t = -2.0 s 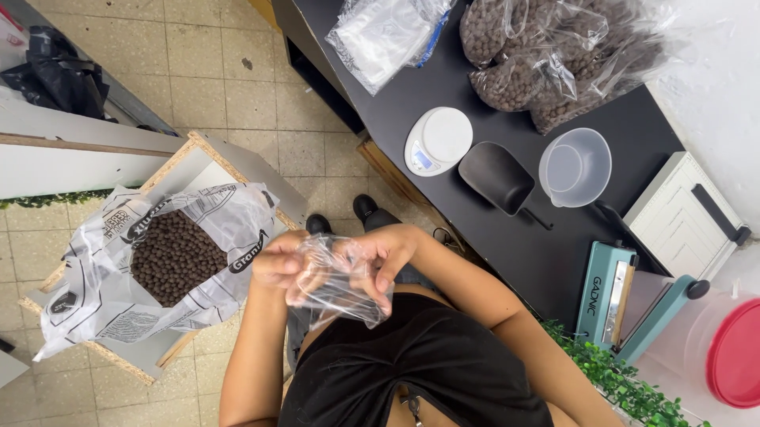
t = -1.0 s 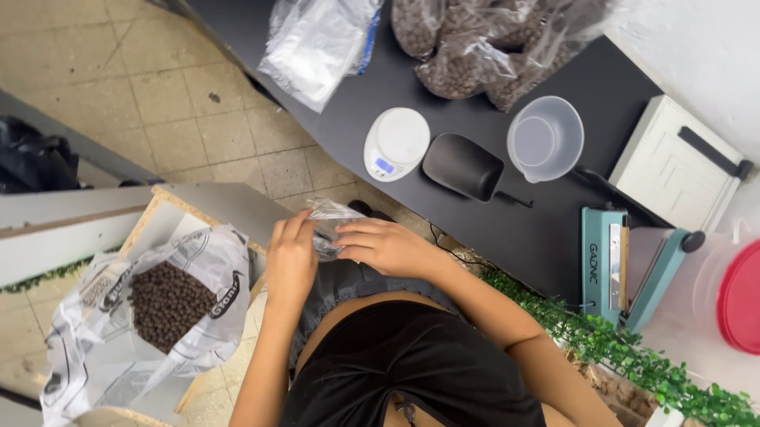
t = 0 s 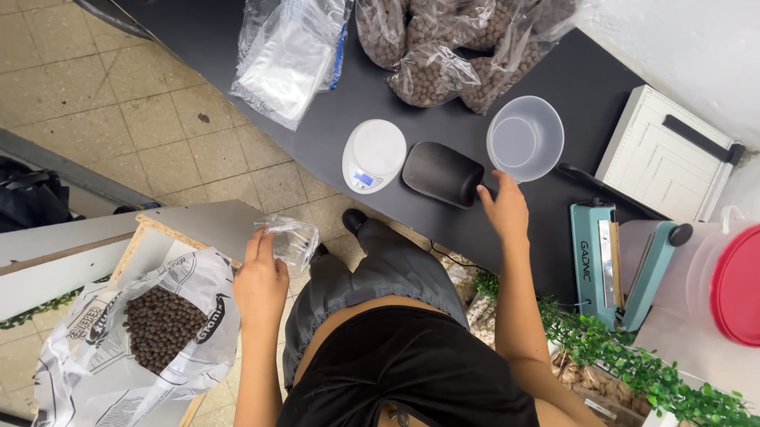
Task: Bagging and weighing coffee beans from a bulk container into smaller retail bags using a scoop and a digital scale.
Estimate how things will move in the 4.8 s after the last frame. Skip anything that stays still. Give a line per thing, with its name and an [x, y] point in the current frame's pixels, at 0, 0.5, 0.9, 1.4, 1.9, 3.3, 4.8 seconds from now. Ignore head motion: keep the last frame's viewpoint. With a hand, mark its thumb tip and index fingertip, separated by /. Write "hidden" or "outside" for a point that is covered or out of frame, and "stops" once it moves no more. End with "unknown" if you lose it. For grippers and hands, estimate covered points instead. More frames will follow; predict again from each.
small clear plastic bag: [291, 242] [290, 247] [278, 257] [260, 320] [245, 392] [216, 389] hidden
black scoop: [445, 176] [445, 174] [448, 172] [350, 143] [217, 261] hidden [155, 301]
large white printed sack of beans: [148, 334] [148, 334] [148, 334] [148, 334] [148, 334] [121, 370] [145, 356]
left hand: [277, 266]/[271, 237] [274, 271]/[271, 240] [263, 284]/[259, 254] [250, 343]/[224, 326] [210, 393]/[157, 382] [202, 399]/[197, 400] [179, 336]/[174, 336]
right hand: [480, 188]/[494, 174] [473, 187]/[490, 173] [479, 184]/[484, 177] [389, 152]/[374, 142] [250, 253]/[230, 231] [148, 331]/[152, 314] [124, 286]/[116, 279]

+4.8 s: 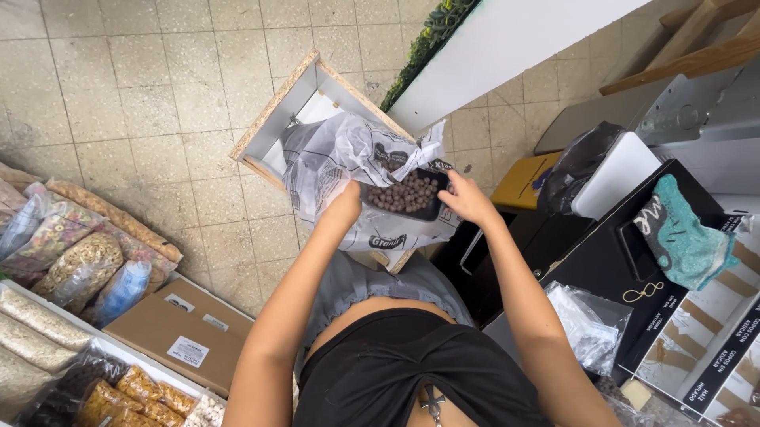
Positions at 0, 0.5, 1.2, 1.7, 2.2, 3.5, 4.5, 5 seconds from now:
black scoop: [406, 196] [408, 206] [408, 211] [397, 193] hidden [417, 213] [420, 205] [369, 191]
left hand: [359, 197]/[359, 191] [362, 203]/[366, 184] [352, 209]/[365, 182] [352, 235]/[361, 226] [354, 248]/[371, 230] [360, 210]/[374, 186] [353, 215]/[369, 183] [336, 192]/[342, 175]
right hand: [439, 193]/[440, 181] [437, 211]/[440, 187] [438, 216]/[446, 193] [405, 193]/[410, 184] [362, 180]/[367, 176] [454, 222]/[450, 195] [439, 216]/[443, 187] [385, 182]/[386, 175]

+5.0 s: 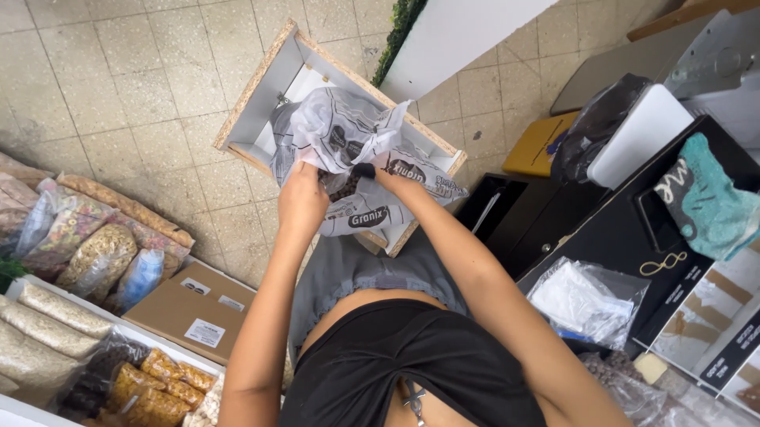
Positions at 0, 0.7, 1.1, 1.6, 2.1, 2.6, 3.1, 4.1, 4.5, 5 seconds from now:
small clear plastic bag: [336, 190] [343, 180] [347, 174] [348, 177] [348, 179] [352, 182] [342, 188] hidden hidden [362, 175]
black scoop: [362, 172] [359, 179] [386, 191] [386, 187] [407, 184] [401, 194] [385, 175] [375, 176] [386, 178] [394, 165]
large white printed sack of beans: [354, 164] [348, 161] [343, 161] [338, 163] [343, 163] [343, 163] [351, 163] [346, 153] [347, 152] [357, 150]
left hand: [314, 184]/[319, 164] [318, 179]/[320, 141] [317, 174]/[317, 138] [323, 177]/[329, 150] [342, 199]/[356, 160] [345, 201]/[357, 159] [323, 170]/[323, 166] [323, 154]/[324, 151] [325, 164]/[327, 162] [346, 182]/[359, 155]
right hand: [379, 162]/[380, 154] [377, 178]/[379, 189] [411, 199]/[399, 175] [419, 200]/[411, 170] [449, 196]/[443, 164] [436, 205]/[436, 170] [401, 183]/[401, 163] [389, 178]/[398, 174] [418, 184]/[411, 160] [396, 186]/[396, 156]

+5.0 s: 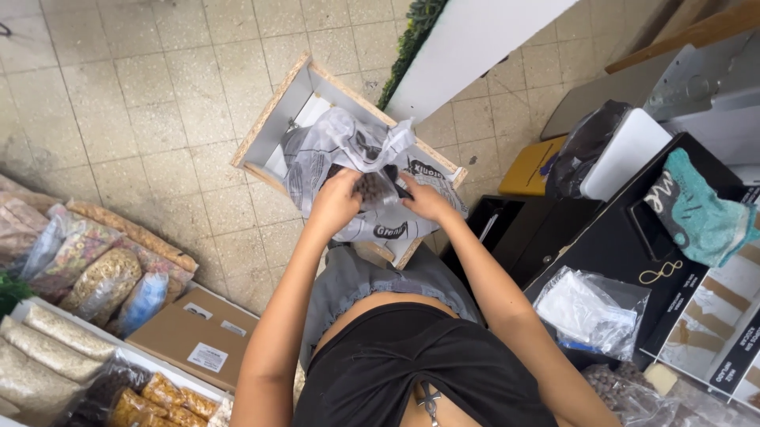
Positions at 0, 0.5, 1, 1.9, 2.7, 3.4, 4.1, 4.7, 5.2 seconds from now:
small clear plastic bag: [370, 190] [420, 233] [468, 312] [528, 412] [526, 408] [526, 409] [548, 376] [465, 264] [415, 226]
black scoop: [398, 184] [382, 177] [366, 170] stops
left hand: [357, 194]/[368, 169] [416, 218]/[455, 219] [513, 309]/[547, 304] [530, 395]/[557, 403] [499, 295]/[524, 283] [485, 297]/[506, 291] [477, 317]/[495, 313] [462, 318]/[454, 242] [427, 241]/[423, 227]
right hand: [401, 202]/[400, 174] [413, 244]/[426, 197] [502, 332]/[487, 309] outside outside [496, 411]/outside [567, 399]/[557, 379] [479, 272]/[467, 263] [415, 223]/[413, 224]

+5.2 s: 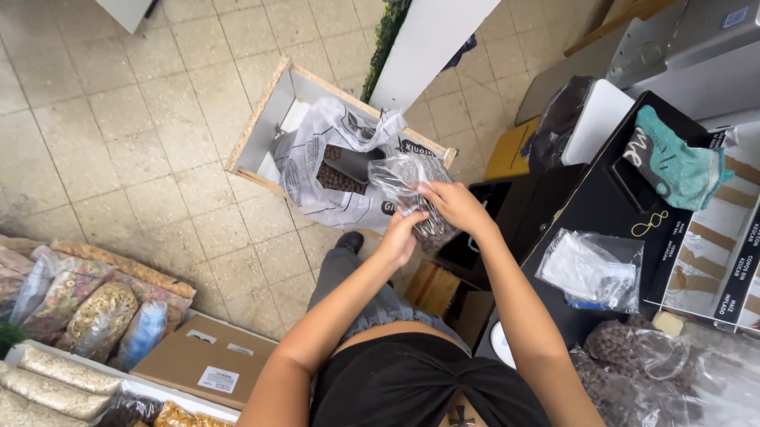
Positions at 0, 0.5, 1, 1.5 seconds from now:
left hand: [430, 211]/[424, 199] [402, 198]/[408, 199] [392, 190]/[393, 178] [402, 199]/[400, 185]

